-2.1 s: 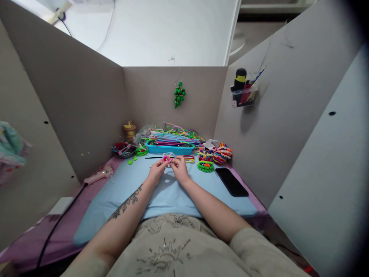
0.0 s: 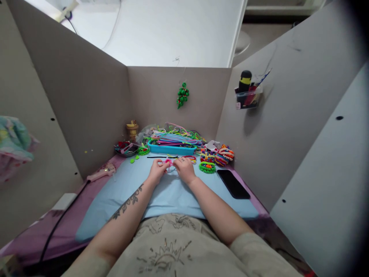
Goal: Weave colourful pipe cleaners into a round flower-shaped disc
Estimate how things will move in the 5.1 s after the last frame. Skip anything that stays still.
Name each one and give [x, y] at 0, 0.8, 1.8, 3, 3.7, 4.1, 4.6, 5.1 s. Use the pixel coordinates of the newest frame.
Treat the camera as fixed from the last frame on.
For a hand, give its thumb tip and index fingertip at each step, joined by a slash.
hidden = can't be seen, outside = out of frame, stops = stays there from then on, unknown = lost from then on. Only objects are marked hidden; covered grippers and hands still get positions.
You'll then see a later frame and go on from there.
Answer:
left hand: [170, 162]/[162, 162] [172, 165]/[164, 162] [172, 164]/[165, 161] [169, 165]/[168, 160] [170, 164]/[171, 165] [172, 167]/[171, 166] [170, 166]/[170, 164] [169, 162]/[167, 161]

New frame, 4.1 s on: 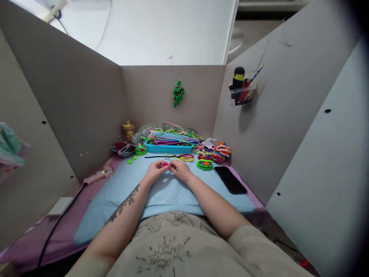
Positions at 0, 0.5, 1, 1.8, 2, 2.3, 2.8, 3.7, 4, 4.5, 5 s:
pink and light blue woven pipe cleaner flower: [165, 165] [165, 164] [164, 162] [157, 159] [161, 161] [165, 163] [167, 166] [167, 162] [167, 163] [173, 159] [167, 159]
left hand: [170, 167]/[169, 166] [168, 165]/[167, 164] [166, 161]/[165, 161] [162, 159]/[159, 157] [165, 161]/[163, 159] [169, 164]/[166, 161] [172, 169]/[170, 165] [172, 166]/[169, 166] [171, 167]/[168, 168] [171, 167]/[167, 159] [168, 163]/[162, 159]
right hand: [170, 168]/[169, 168] [167, 169]/[169, 164] [168, 166]/[166, 166] [176, 159]/[172, 158] [171, 167]/[167, 161] [169, 166]/[166, 166] [171, 162]/[171, 164] [172, 159]/[171, 161] [171, 160]/[170, 161] [177, 156]/[175, 158] [171, 159]/[171, 161]

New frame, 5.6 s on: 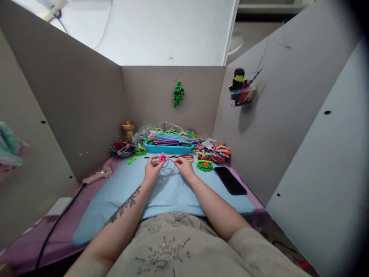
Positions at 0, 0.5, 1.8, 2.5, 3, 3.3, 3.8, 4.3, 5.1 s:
left hand: [165, 161]/[159, 158] [168, 164]/[162, 159] [167, 162]/[161, 159] [165, 162]/[159, 159] [166, 162]/[162, 158] [168, 162]/[165, 158] [170, 163]/[168, 160] [170, 164]/[169, 161] [172, 166]/[170, 163]
right hand: [176, 163]/[176, 163] [172, 163]/[173, 163] [168, 163]/[172, 157] [162, 175]/[159, 176] [171, 162]/[169, 163] [171, 162]/[169, 162] [171, 162]/[170, 163] [170, 162]/[170, 162] [172, 163]/[173, 165]

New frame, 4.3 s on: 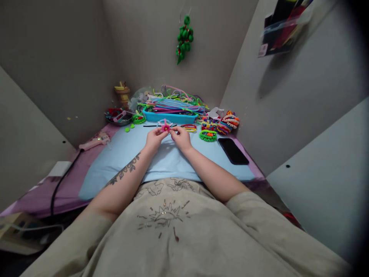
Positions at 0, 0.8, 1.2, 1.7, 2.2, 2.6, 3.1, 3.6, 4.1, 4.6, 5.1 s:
left hand: [170, 132]/[169, 129] [172, 135]/[170, 132] [172, 134]/[169, 132] [166, 130]/[164, 130] [171, 135]/[169, 133] [174, 138]/[171, 136] [172, 137]/[169, 134] [168, 133]/[165, 129] [168, 132]/[162, 125] [165, 129]/[160, 122] [167, 131]/[166, 130]

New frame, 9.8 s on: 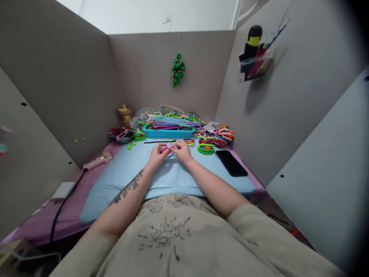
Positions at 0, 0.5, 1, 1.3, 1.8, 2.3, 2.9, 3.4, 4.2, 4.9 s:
right hand: [169, 147]/[169, 148] [169, 150]/[170, 152] [175, 142]/[175, 147] [170, 144]/[170, 147] [171, 144]/[172, 147] [171, 145]/[170, 146] [169, 148]/[165, 144] [169, 147]/[167, 146] [170, 149]/[169, 151] [170, 150]/[168, 150]

